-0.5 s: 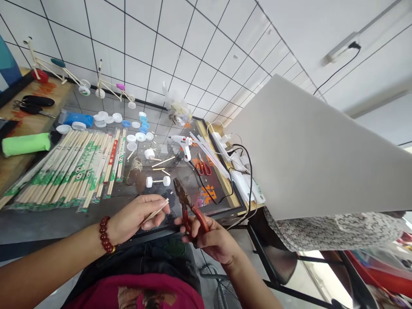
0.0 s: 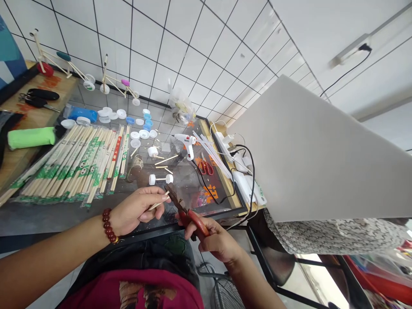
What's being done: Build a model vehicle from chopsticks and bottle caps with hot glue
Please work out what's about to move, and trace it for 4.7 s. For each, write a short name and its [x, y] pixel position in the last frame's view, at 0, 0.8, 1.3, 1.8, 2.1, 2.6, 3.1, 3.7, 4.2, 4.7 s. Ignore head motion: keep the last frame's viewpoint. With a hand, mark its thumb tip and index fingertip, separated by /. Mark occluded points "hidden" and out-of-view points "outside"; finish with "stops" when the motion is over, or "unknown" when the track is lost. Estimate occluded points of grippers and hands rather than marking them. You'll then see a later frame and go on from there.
red-handled pliers: [185, 213] [181, 213] [182, 215] [181, 213] [182, 212] [179, 217] [176, 220] [179, 216] [179, 217] [181, 223]
cut chopstick piece: [158, 204] [159, 209] [159, 211] [164, 205] [160, 208] [160, 212] [159, 214] [161, 215] [160, 214] [161, 221]
left hand: [174, 197]/[167, 202] [175, 203]/[170, 210] [176, 205]/[172, 213] [175, 205]/[166, 216] [174, 201]/[170, 211] [176, 203]/[172, 214] [176, 205]/[171, 215] [176, 204]/[172, 215] [174, 203]/[171, 214] [176, 210]/[171, 222]
right hand: [203, 253]/[187, 237] [202, 253]/[183, 239] [203, 247]/[190, 240] [196, 243]/[190, 238] [193, 251]/[185, 233] [195, 254]/[176, 226] [197, 254]/[173, 228] [185, 232]/[186, 219] [184, 237]/[186, 228] [186, 244]/[184, 231]

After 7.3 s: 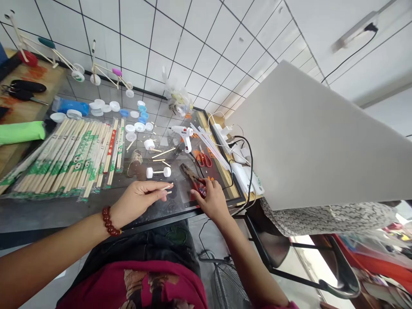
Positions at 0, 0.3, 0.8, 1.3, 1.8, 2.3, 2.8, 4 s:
red-handled pliers: [196, 181] [196, 177] [196, 177] [196, 177] [195, 184] [187, 199] [183, 203] [185, 208]
cut chopstick piece: hidden hidden hidden hidden [163, 190] [166, 193] [165, 193] [165, 200]
cut chopstick piece: [167, 192] [168, 194] [169, 199] [167, 194] [160, 199] [164, 200] [164, 201] [167, 211]
left hand: [167, 191]/[172, 187] [168, 194]/[175, 193] [164, 195]/[173, 197] [165, 193]/[174, 192] [172, 189]/[172, 191] [173, 197]/[173, 199] [173, 197]/[173, 198] [174, 204]/[173, 213]
right hand: [193, 190]/[200, 181] [189, 193]/[184, 187] [175, 200]/[173, 204] [178, 191]/[176, 195] [200, 198]/[203, 201] [192, 233]/[184, 215] [191, 237]/[178, 219] [188, 219]/[182, 210]

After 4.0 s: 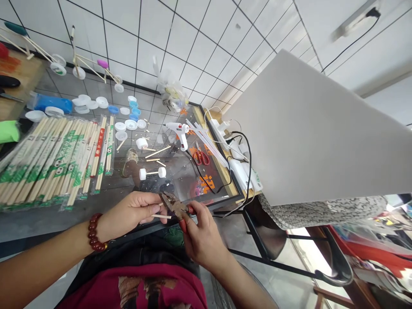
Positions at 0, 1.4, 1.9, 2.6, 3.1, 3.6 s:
red-handled pliers: [181, 212] [192, 177] [194, 176] [187, 171] [201, 176] [201, 176]
cut chopstick piece: [159, 204] [160, 191] [161, 193] [161, 190] [158, 191] [158, 202]
cut chopstick piece: [161, 216] [159, 205] [160, 207] [156, 201] [156, 203] [159, 206]
left hand: [168, 208]/[168, 218] [165, 194]/[169, 192] [169, 197]/[169, 201] [166, 196]/[168, 194] [168, 199]/[167, 196] [171, 206]/[168, 207]
right hand: [185, 222]/[179, 212] [187, 187]/[194, 176] [169, 190]/[163, 188] [191, 179]/[186, 177] [165, 190]/[165, 194] [164, 189]/[162, 191]

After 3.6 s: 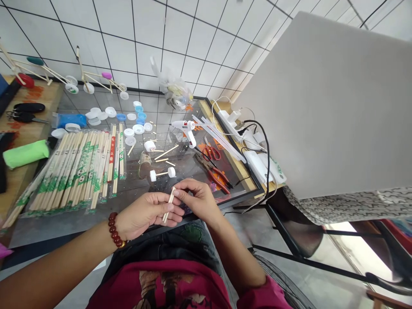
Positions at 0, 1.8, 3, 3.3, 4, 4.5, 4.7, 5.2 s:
cut chopstick piece: [169, 203] hidden [161, 195] stops
axle with two white cap wheels: [162, 173] [154, 175] [146, 154] stops
white cap wheel with stick fork: [150, 146] [150, 146] [150, 146] [150, 146] [151, 138] stops
right hand: [173, 189]/[171, 191] [160, 186]/[158, 176] [168, 145]/[162, 144] [168, 151]/[162, 148] [162, 152]/[160, 143] [163, 151]/[160, 151] stops

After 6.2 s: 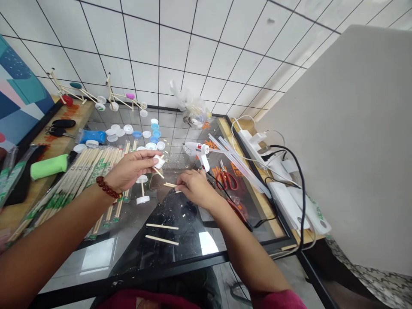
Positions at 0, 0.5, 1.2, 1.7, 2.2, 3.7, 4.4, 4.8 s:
white cap wheel with stick fork: [158, 161] [158, 161] [163, 169] [166, 175] [166, 177] [160, 168] [166, 181] [167, 179]
short wooden stick: [170, 185] [170, 185] [171, 185] [174, 173] [174, 172] [173, 171] [177, 171] [177, 171]
left hand: [163, 161]/[162, 156] [163, 160]/[161, 154] [168, 168]/[168, 161] [170, 174]/[172, 169] [173, 174]/[173, 173] [165, 157]/[162, 160] [175, 171]/[170, 172] [175, 170]/[172, 171]
right hand: [177, 187]/[178, 188] [185, 180]/[181, 182] [177, 186]/[177, 187] [177, 176]/[174, 173] [179, 175]/[175, 174] [173, 177]/[175, 172] [176, 174]/[176, 169] [177, 173]/[175, 172]

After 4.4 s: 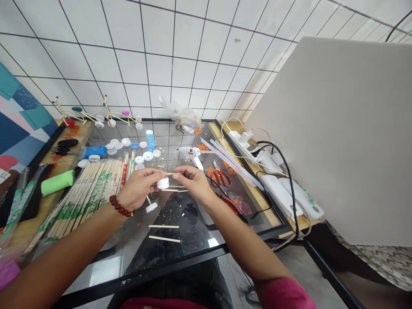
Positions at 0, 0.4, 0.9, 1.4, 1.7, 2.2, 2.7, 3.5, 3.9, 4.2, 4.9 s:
white cap wheel with stick fork: [163, 183] [164, 182] [157, 181] [160, 174] [159, 175] [160, 175] [157, 174] stops
white hot glue gun: [191, 153] [191, 153] [191, 153] [191, 153] [191, 153] [191, 153] [190, 157] [182, 166] stops
left hand: [170, 173]/[167, 175] [170, 172]/[168, 174] [167, 174]/[163, 177] [163, 180]/[161, 170] [163, 182]/[161, 169] [162, 175]/[160, 170] [160, 175]/[160, 170] [159, 172]/[158, 170] stops
right hand: [172, 176]/[172, 172] [173, 176]/[171, 175] [173, 179]/[170, 180] [177, 181]/[176, 183] [176, 183]/[177, 180] [188, 163]/[193, 157] [189, 165]/[188, 163] [183, 175]/[184, 176] stops

